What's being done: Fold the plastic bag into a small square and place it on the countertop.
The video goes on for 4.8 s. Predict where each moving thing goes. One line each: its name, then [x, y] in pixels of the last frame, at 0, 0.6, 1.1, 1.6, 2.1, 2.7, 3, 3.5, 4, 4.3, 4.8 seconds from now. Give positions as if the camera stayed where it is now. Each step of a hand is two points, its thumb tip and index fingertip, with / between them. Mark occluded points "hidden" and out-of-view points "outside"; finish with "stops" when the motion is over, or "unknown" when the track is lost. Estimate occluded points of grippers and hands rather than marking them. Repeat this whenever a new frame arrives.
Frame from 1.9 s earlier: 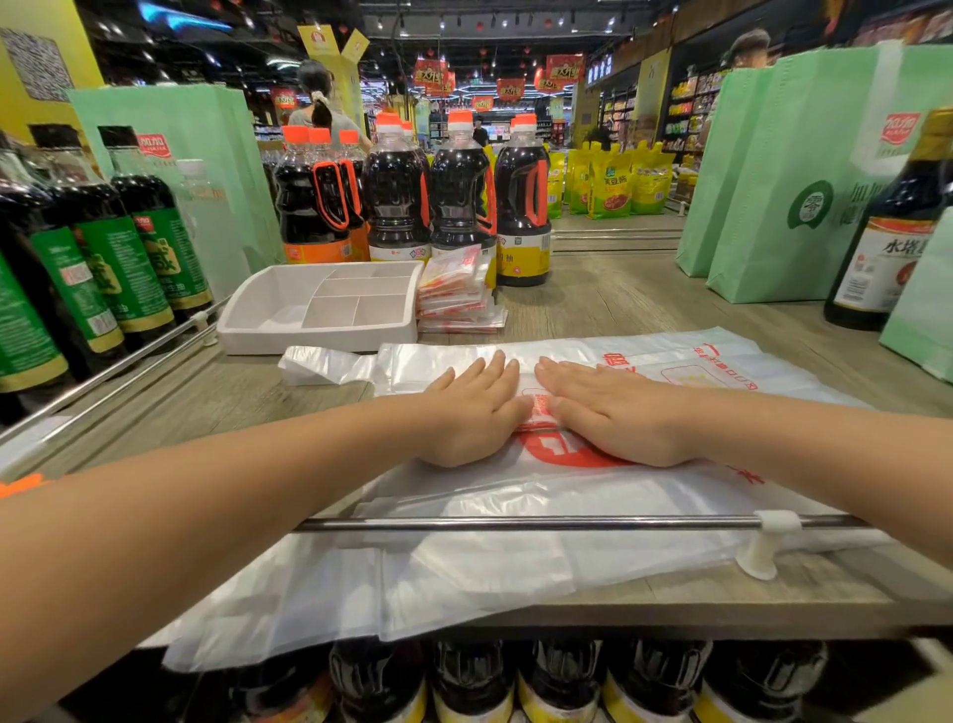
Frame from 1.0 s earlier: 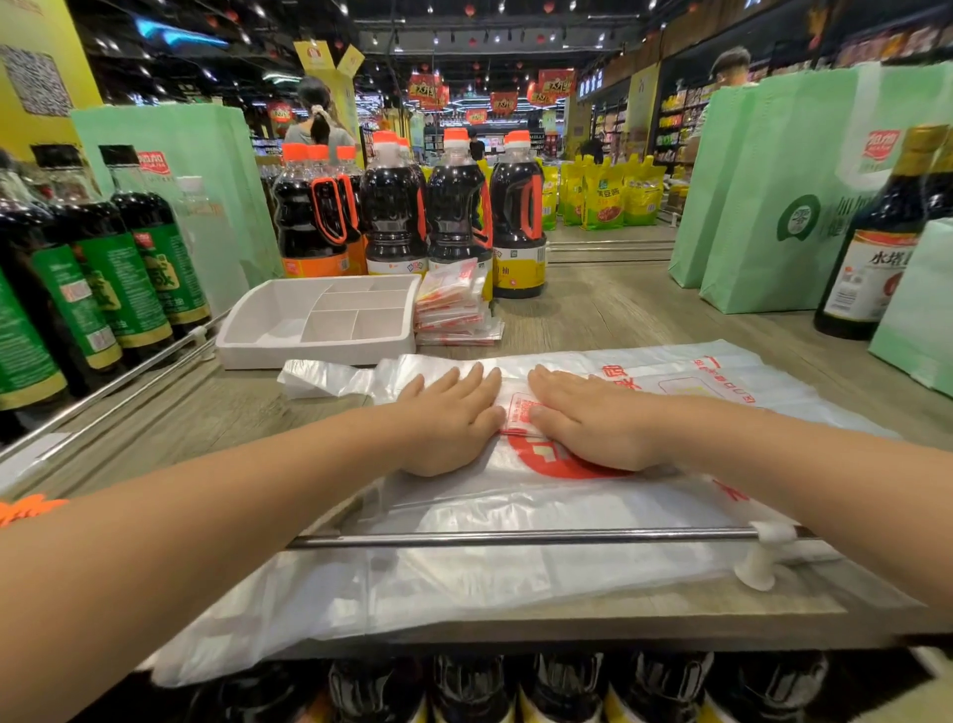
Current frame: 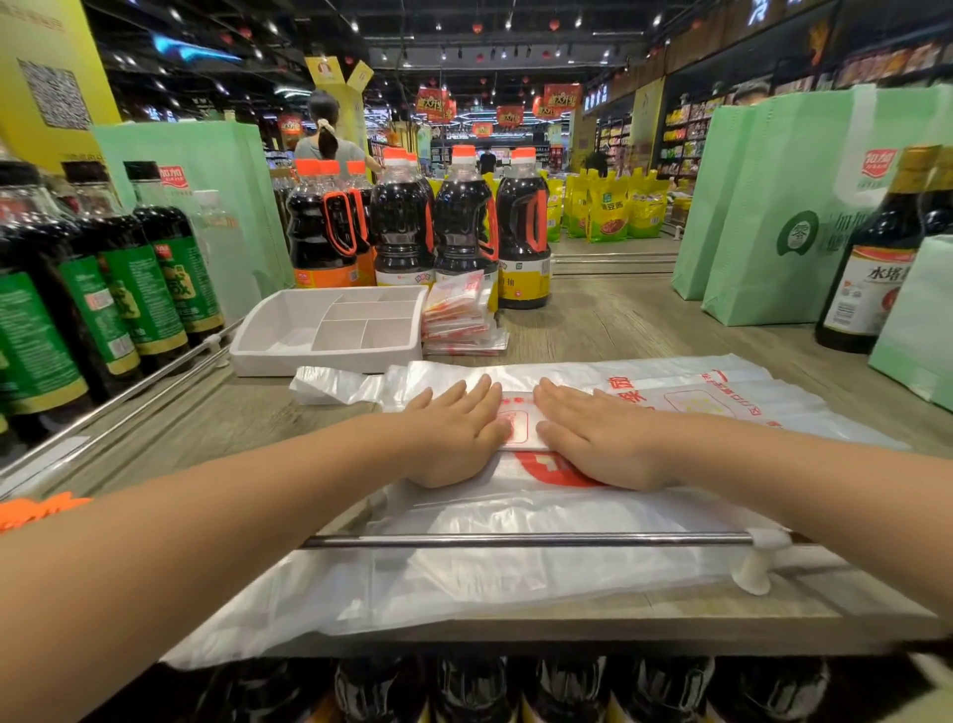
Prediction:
small folded white plastic bag with red print: [521, 420] [522, 420] [522, 419] [514, 386] [468, 279] [465, 299] [455, 301] [453, 294] [457, 306] [455, 303] [459, 291]
left hand: [506, 422]/[501, 384] [517, 422]/[507, 385] [516, 410]/[499, 369] [496, 361]/[484, 343] [475, 314]/[457, 272] [442, 327]/[460, 304] [438, 322]/[460, 301] [455, 301]/[456, 302] [457, 315]/[440, 307] [459, 311]/[446, 295] [451, 310]/[442, 266]
right hand: [542, 428]/[534, 389] [538, 420]/[533, 386] [549, 420]/[548, 393] [532, 384]/[544, 350] [491, 274]/[506, 259] [483, 284]/[481, 283] [465, 283]/[472, 291] [461, 292]/[458, 294] [468, 309]/[465, 310] [464, 308]/[460, 293] [473, 307]/[462, 263]

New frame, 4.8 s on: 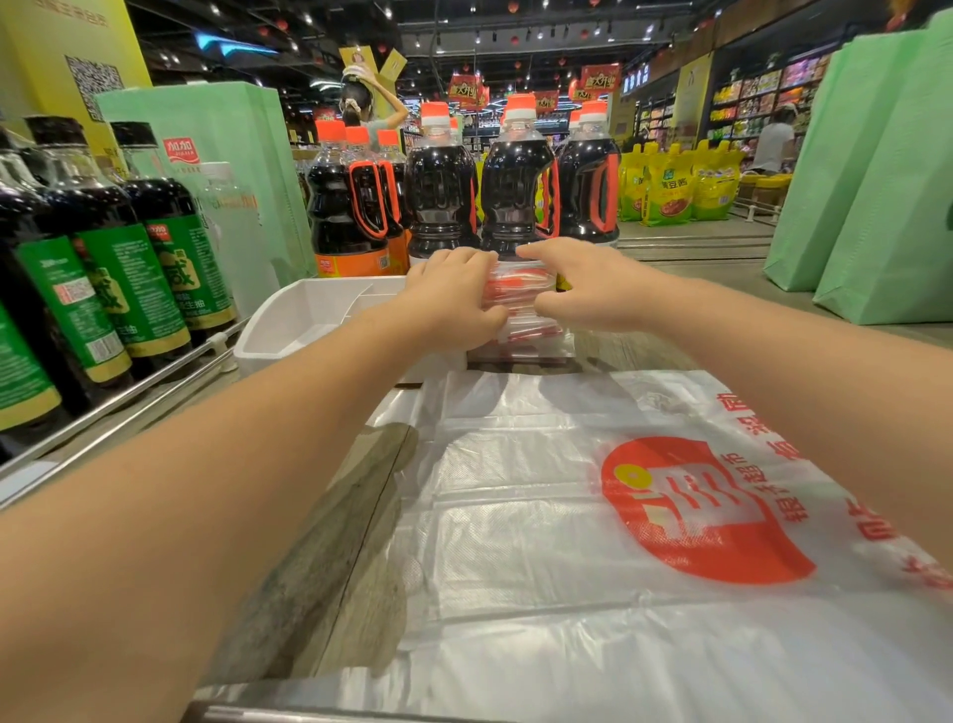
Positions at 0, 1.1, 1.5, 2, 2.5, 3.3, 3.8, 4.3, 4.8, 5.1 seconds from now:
white plastic bag with red round logo: [677, 510] [642, 456] [642, 458] [644, 458] [636, 451] [662, 473] [664, 479] [651, 449] [658, 455] [658, 460]
left hand: [505, 304]/[493, 247] [569, 535]/[611, 470] [645, 691]/[673, 563] [582, 583]/[629, 535] [537, 560]/[586, 524] [609, 623]/[596, 566] [539, 532]/[573, 556] [497, 457]/[500, 459] [620, 530]/[644, 456] [676, 569]/[686, 486]
right hand: [535, 300]/[518, 244] [786, 624]/[707, 512] [805, 675]/[698, 490] [883, 673]/[741, 518] [870, 606]/[766, 527] outside/[943, 563] outside outside outside/[897, 431] [804, 564]/[725, 481]

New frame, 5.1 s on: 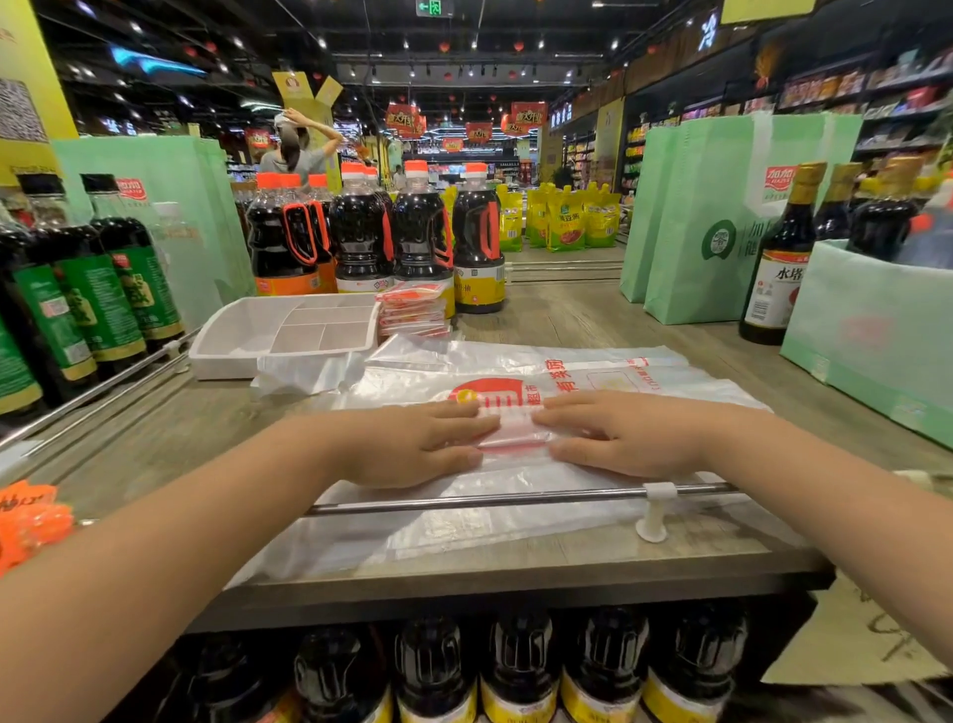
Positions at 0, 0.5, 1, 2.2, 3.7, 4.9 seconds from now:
white plastic bag with red round logo: [509, 416] [497, 413] [505, 412] [492, 424] [497, 427] [489, 414]
left hand: [484, 456]/[504, 418] [427, 457]/[444, 411] [428, 434]/[456, 411] [419, 420]/[423, 393] [406, 427]/[445, 418] [425, 421]/[434, 394]
right hand: [551, 446]/[528, 414] [590, 442]/[568, 411] [588, 444]/[576, 410] [580, 408]/[572, 383] [587, 434]/[558, 418] [574, 410]/[561, 387]

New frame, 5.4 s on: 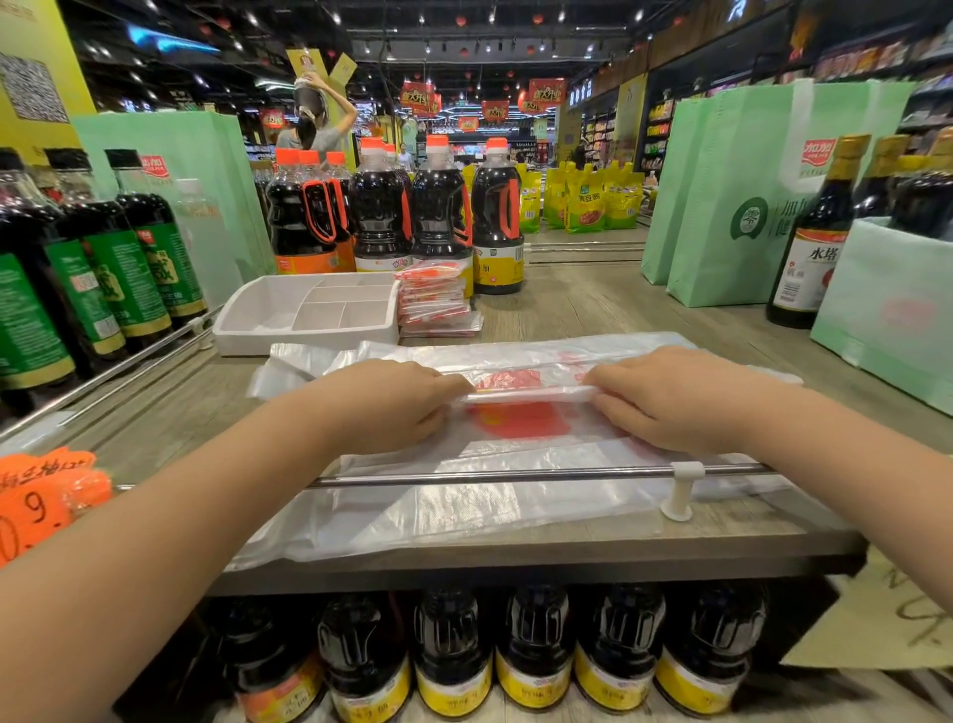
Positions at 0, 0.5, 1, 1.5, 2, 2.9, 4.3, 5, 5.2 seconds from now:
white plastic bag with red round logo: [518, 394] [527, 342] [533, 348] [532, 373] [530, 378] [538, 378] [535, 370] stops
left hand: [449, 408]/[471, 393] [479, 326]/[466, 349] [517, 337]/[525, 341] [487, 390]/[518, 383] [521, 441]/[548, 385] [531, 399]/[545, 362] [502, 409]/[518, 402] [506, 406]/[512, 412] [505, 388]/[523, 402]
right hand: [593, 398]/[594, 401] [616, 319]/[605, 280] [578, 340]/[555, 323] [584, 393]/[553, 352] [575, 436]/[536, 355] [565, 446]/[554, 427] [563, 412]/[538, 390] [571, 392]/[564, 411] [562, 411]/[543, 406]

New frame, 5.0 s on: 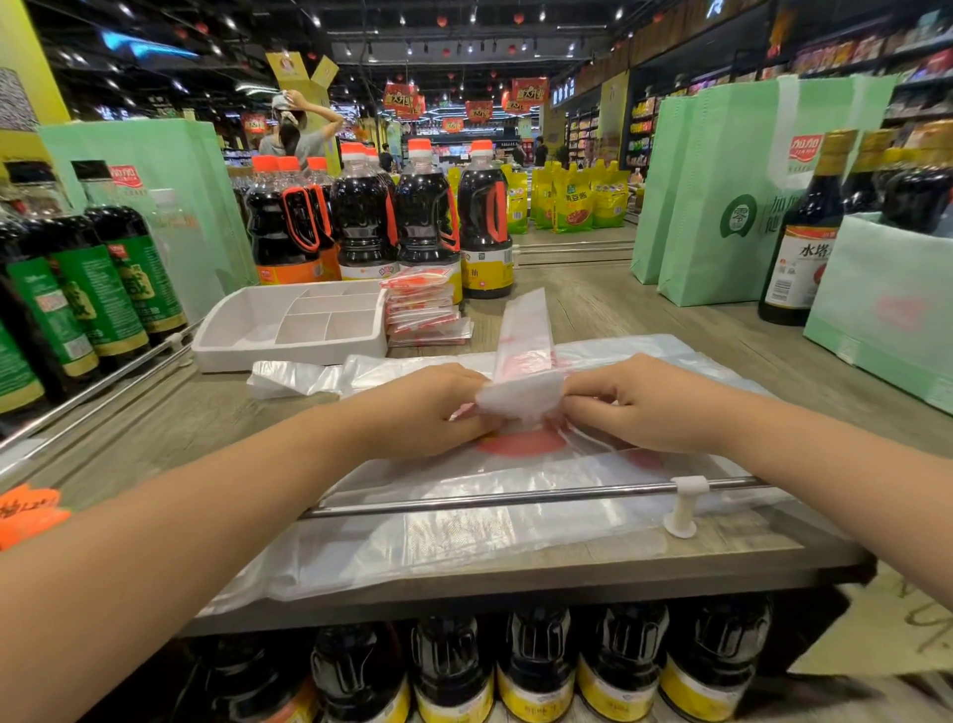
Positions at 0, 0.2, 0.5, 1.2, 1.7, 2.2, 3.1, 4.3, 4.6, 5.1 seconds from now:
white plastic bag with red round logo: [523, 383] [528, 382] [532, 388] [525, 364] [522, 373] [519, 380] [524, 387] [531, 401] [537, 395] [535, 380]
left hand: [499, 420]/[505, 424] [498, 400]/[516, 416] [503, 417]/[510, 418] [506, 380]/[495, 407] [505, 382]/[473, 413] [511, 405]/[489, 350] [520, 424]/[514, 384] [495, 409]/[523, 384] [505, 414]/[529, 393] [501, 400]/[502, 412]
right hand: [565, 404]/[559, 422] [557, 423]/[537, 418] [561, 402]/[554, 421] [544, 379]/[551, 402] [534, 386]/[566, 404] [537, 392]/[534, 341] [526, 421]/[535, 380] [560, 425]/[523, 404] [553, 413]/[526, 410] [551, 397]/[538, 404]

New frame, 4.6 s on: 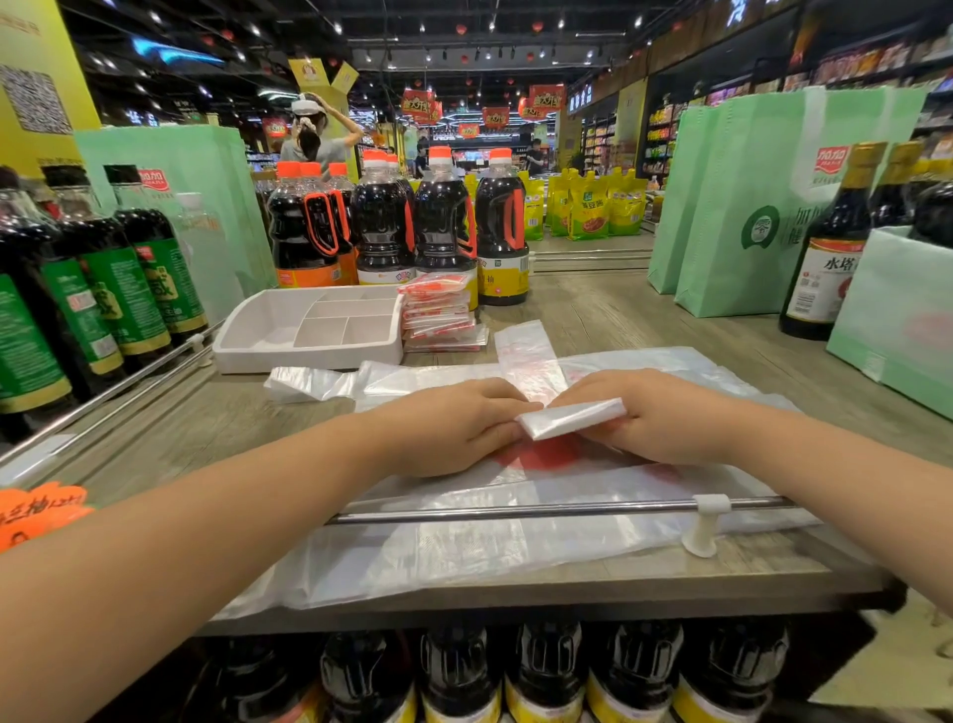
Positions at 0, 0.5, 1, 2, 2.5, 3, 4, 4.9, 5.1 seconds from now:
white plastic bag with red round logo: [554, 405] [553, 390] [546, 371] [560, 387] [563, 397] [557, 407] [551, 411] [556, 406] [555, 398]
left hand: [522, 424]/[546, 403] [517, 410]/[518, 422] [525, 379]/[511, 404] [528, 388]/[494, 425] [535, 401]/[509, 408] [529, 400]/[542, 384] [516, 422]/[546, 392] [522, 429]/[545, 412] [522, 410]/[531, 398]
right hand: [570, 425]/[543, 420] [568, 408]/[555, 414] [557, 392]/[570, 394] [574, 401]/[601, 428] [572, 414]/[603, 408] [570, 415]/[574, 387] [591, 427]/[544, 400] [577, 424]/[564, 421] [574, 416]/[567, 421]

